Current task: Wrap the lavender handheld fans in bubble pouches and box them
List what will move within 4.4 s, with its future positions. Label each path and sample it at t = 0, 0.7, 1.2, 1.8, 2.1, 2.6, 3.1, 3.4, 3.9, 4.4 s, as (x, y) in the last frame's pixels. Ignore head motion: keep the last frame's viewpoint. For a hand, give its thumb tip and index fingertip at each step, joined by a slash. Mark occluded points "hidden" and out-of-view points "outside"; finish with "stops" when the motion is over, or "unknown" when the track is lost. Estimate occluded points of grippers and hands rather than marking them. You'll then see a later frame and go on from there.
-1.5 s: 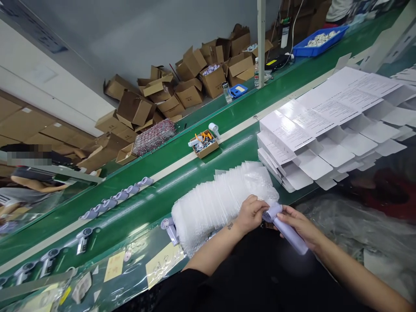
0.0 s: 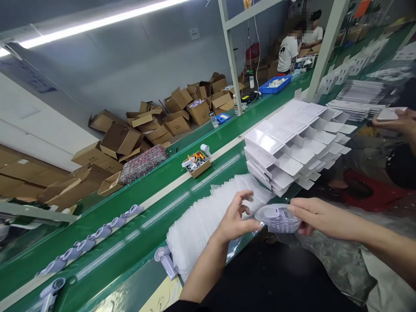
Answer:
lavender handheld fan: (280, 218) (199, 206) (189, 165) (207, 162) hidden hidden hidden hidden hidden hidden
bubble pouch: (277, 218) (195, 206) (186, 166) (206, 160) hidden hidden hidden hidden hidden hidden
white product box: hidden (254, 151) (214, 177) (218, 178) (221, 169) (221, 165) (220, 159) stops
lavender handheld fan: (166, 262) (166, 262) (166, 262) (166, 262) (166, 262) (166, 262) (154, 263) (222, 225) (307, 236) (283, 210)
left hand: (268, 228)/(257, 196) (181, 204)/(181, 203) (179, 170)/(176, 171) (201, 160)/(201, 160) (214, 163)/(213, 161) (194, 183)/(193, 180) (157, 263)/(160, 268) (215, 227)/(220, 233) (270, 200)/(269, 199) (260, 196)/(260, 197)
right hand: (286, 210)/(296, 223) (245, 144)/(238, 147) (204, 166)/(200, 162) (213, 170)/(211, 163) (215, 169)/(213, 163) unknown

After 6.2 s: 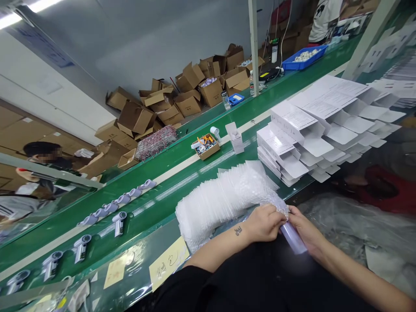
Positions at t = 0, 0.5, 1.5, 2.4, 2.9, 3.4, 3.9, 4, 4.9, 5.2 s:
lavender handheld fan: (289, 230) (302, 228) (185, 180) (218, 135) (217, 143) hidden hidden hidden hidden hidden
bubble pouch: (268, 196) (298, 227) (191, 181) (220, 138) (219, 147) hidden hidden hidden hidden hidden
white product box: hidden hidden (224, 137) (220, 146) (219, 150) (214, 150) (224, 147) stops
stack of bubble pouches: (222, 201) (222, 201) (222, 201) (222, 201) (222, 201) (222, 201) (223, 203) (221, 201) (233, 196) (232, 193)
left hand: (281, 223)/(284, 223) (286, 213)/(282, 211) (178, 181)/(180, 180) (217, 142)/(218, 140) (222, 154)/(220, 151) (216, 206)/(222, 198) (218, 225)/(221, 231) (223, 221)/(225, 226) (225, 164)/(224, 169) (225, 166)/(224, 171)
right hand: (281, 212)/(284, 208) (313, 221)/(324, 232) (230, 136)/(220, 134) unknown

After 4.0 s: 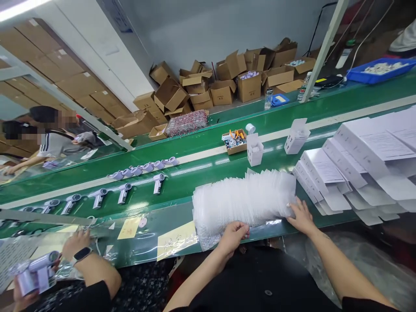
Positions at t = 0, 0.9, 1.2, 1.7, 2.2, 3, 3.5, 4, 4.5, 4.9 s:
lavender handheld fan: hidden hidden hidden hidden (173, 220) (258, 198) (344, 252) (329, 218) (322, 228) (328, 243)
bubble pouch: hidden hidden hidden hidden hidden hidden (292, 183) (297, 184) (303, 189) (315, 204)
stack of bubble pouches: (244, 202) (256, 201) (257, 198) (258, 199) (247, 197) stops
left hand: (249, 226)/(249, 231) (257, 166)/(253, 170) (258, 168)/(254, 172) (261, 229)/(263, 235) (185, 227)/(188, 223) (250, 215)/(248, 205) (302, 202)/(302, 203) (299, 198)/(298, 198) (302, 199)/(304, 197) (303, 209)/(310, 208)
right hand: (289, 216)/(287, 205) (289, 221)/(289, 199) (280, 210)/(283, 195) (276, 192)/(285, 183) (279, 191)/(284, 183) (291, 217)/(281, 219) (341, 243)/(337, 239) (327, 211)/(315, 203) (319, 220)/(311, 201) (328, 240)/(311, 217)

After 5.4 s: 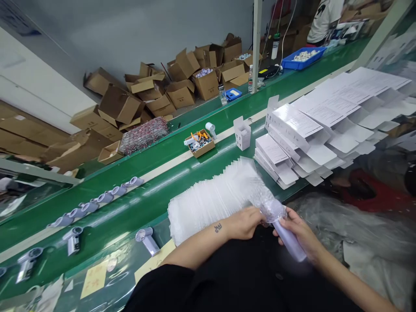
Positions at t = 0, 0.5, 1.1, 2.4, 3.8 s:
lavender handheld fan: (285, 231) (292, 231) (298, 209) (197, 153) hidden
bubble pouch: (265, 199) (269, 197) (296, 208) (195, 152) hidden
white product box: hidden hidden hidden (224, 152) (217, 136)
left hand: (260, 223)/(269, 222) (276, 224)/(280, 224) (277, 193)/(276, 181) (181, 150)/(183, 152) (227, 155)/(225, 148)
right hand: (279, 217)/(278, 206) (287, 217)/(290, 211) (308, 205)/(311, 216) (238, 167)/(238, 169) (228, 151)/(223, 143)

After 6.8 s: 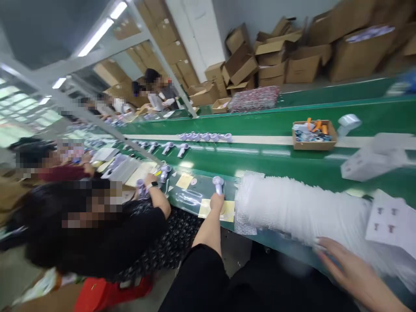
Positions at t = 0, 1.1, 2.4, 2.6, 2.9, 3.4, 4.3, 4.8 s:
lavender handheld fan: (218, 187) outside hidden hidden outside outside outside (414, 304)
bubble pouch: hidden outside outside outside outside outside outside (394, 300)
left hand: (224, 192)/(221, 195) outside outside outside outside outside outside outside/(391, 282)
right hand: (322, 257)/(315, 245) outside outside outside outside outside outside outside

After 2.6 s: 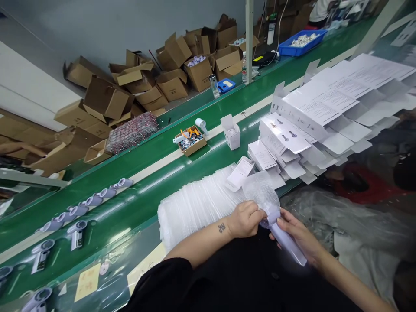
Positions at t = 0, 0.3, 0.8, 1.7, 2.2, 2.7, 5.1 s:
lavender handheld fan: (284, 234) (281, 238) (278, 257) (272, 264) (221, 229) (189, 205) hidden
bubble pouch: (261, 194) (267, 200) (268, 206) (269, 249) (226, 234) (188, 204) hidden
white product box: (240, 173) (240, 173) (240, 173) (240, 173) (240, 173) (238, 173) (196, 154)
lavender handheld fan: hidden hidden hidden (95, 275) (95, 275) (95, 275) (133, 244)
left hand: (259, 216)/(265, 216) (257, 216)/(260, 213) (254, 223)/(259, 218) (261, 249)/(263, 244) (218, 249)/(224, 224) (167, 196)/(174, 195) (145, 242)/(144, 248)
right hand: (277, 219)/(273, 209) (273, 226)/(275, 218) (274, 237)/(276, 229) (278, 254)/(283, 258) (235, 207)/(239, 202) (235, 167)/(234, 168) (202, 191)/(198, 183)

